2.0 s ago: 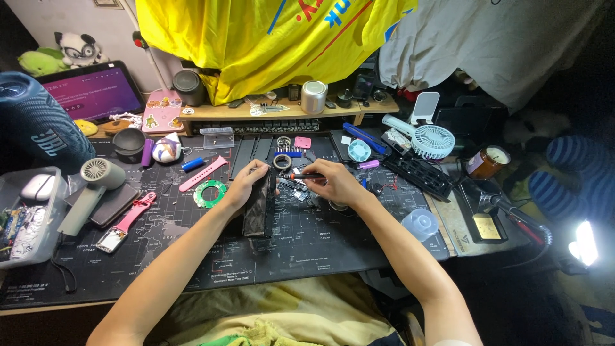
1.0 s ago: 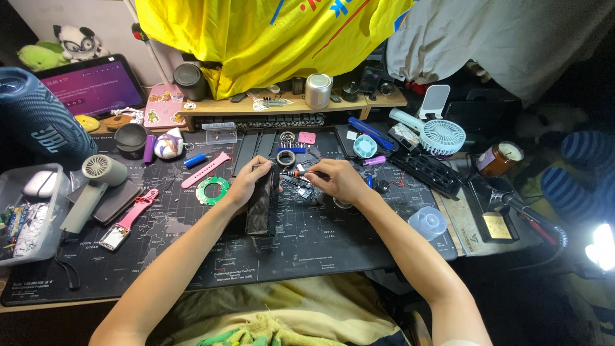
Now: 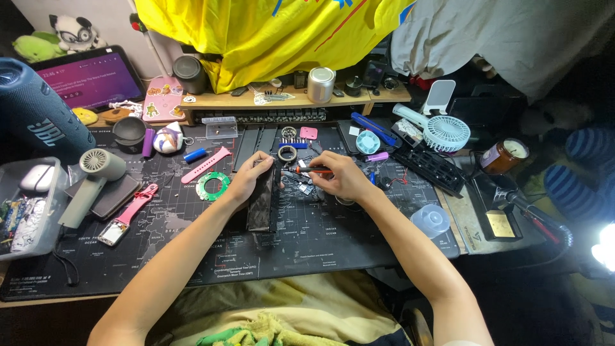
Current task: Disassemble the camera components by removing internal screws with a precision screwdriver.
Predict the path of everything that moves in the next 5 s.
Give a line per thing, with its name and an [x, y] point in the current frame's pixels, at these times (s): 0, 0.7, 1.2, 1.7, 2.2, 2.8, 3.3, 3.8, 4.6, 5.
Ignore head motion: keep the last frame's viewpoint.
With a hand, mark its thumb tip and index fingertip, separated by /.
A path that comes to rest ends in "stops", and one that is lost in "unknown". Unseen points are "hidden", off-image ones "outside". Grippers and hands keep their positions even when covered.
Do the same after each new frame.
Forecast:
orange and black precision screwdriver: [312, 169] [311, 171] [312, 169] [310, 168] [308, 174] [321, 147] [335, 128] [347, 135] stops
black rectangular device housing: [260, 198] [260, 196] [260, 188] [256, 175] [258, 171] [256, 161] [282, 175] [278, 192] stops
small round screw container: [289, 134] [289, 134] [289, 134] [289, 134] [289, 134] [289, 134] [289, 134] [289, 134] [284, 134] [274, 117]
left hand: [277, 160]/[278, 169] [277, 159]/[278, 169] [270, 157]/[271, 156] [277, 177]/[268, 159] [275, 191]/[271, 174] [263, 161]/[252, 134] [277, 173]/[269, 148] [257, 205]/[267, 170] [274, 142]/[291, 130] [277, 130]/[279, 111]
right hand: [311, 175]/[308, 166] [309, 174]/[308, 171] [308, 168]/[307, 173] [308, 165]/[303, 172] [309, 170]/[299, 176] [324, 147]/[317, 150] [338, 134]/[337, 126] [348, 124]/[342, 131] [351, 124]/[336, 130] [337, 130]/[331, 133]

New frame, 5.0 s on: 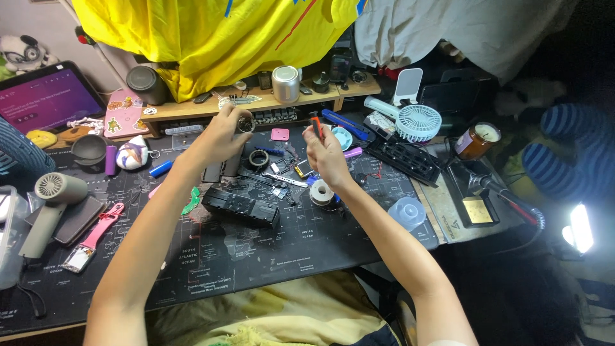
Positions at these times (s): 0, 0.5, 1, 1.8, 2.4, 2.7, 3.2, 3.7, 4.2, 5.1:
orange and black precision screwdriver: [319, 133] [294, 170] [297, 187] [298, 191] [295, 193] [293, 202] [289, 215] [291, 216] [306, 195] [301, 183]
small round screw container: [244, 123] [267, 187] [271, 204] [270, 210] [269, 213] [269, 208] [269, 207] [272, 206] [278, 208] [275, 201]
left hand: [249, 136]/[249, 116] [280, 203]/[269, 176] [285, 221]/[267, 196] [284, 229]/[267, 204] [285, 233]/[266, 207] [284, 225]/[268, 204] [286, 222]/[273, 202] [285, 224]/[278, 200] [286, 224]/[288, 201] [279, 216]/[276, 191]
right hand: [308, 132]/[303, 135] [277, 176]/[274, 176] [278, 194]/[275, 194] [278, 198]/[274, 196] [276, 202]/[272, 201] [279, 207]/[277, 203] [284, 215]/[276, 209] [283, 221]/[276, 209] [291, 206]/[293, 192] [285, 195]/[287, 195]

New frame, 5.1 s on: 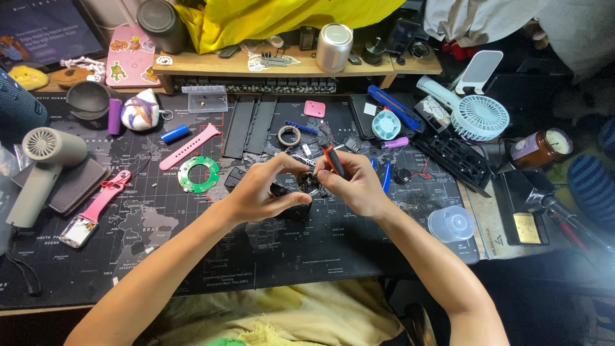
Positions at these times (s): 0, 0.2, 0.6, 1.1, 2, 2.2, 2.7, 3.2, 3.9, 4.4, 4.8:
orange and black precision screwdriver: [334, 163] [334, 165] [335, 159] [325, 166] [323, 175] [334, 166] [341, 147] [335, 147] [345, 144] [339, 151] [326, 163]
black rectangular device housing: [283, 203] [283, 203] [283, 203] [255, 197] [225, 198] [225, 198] [225, 198] [225, 198] [235, 201] [264, 237] [261, 244]
small round screw container: [307, 182] [307, 181] [308, 172] [283, 147] [291, 161] [305, 181] [304, 168] [303, 167] [313, 160] [311, 172] [307, 184]
left hand: [306, 197]/[305, 169] [306, 196]/[305, 170] [310, 186]/[306, 163] [288, 161]/[278, 141] [293, 172]/[302, 148] [307, 197]/[311, 170] [307, 185]/[304, 158] [302, 186]/[301, 151] [238, 220]/[252, 187] [277, 239]/[281, 217] [278, 190]/[279, 199]
right hand: [315, 174]/[316, 174] [313, 173]/[313, 175] [316, 162]/[314, 167] [311, 180]/[311, 181] [303, 188]/[314, 186] [308, 173]/[323, 177] [315, 160]/[320, 157] [314, 167]/[334, 164] [317, 159]/[339, 156] [317, 168]/[334, 166] [310, 179]/[323, 175]

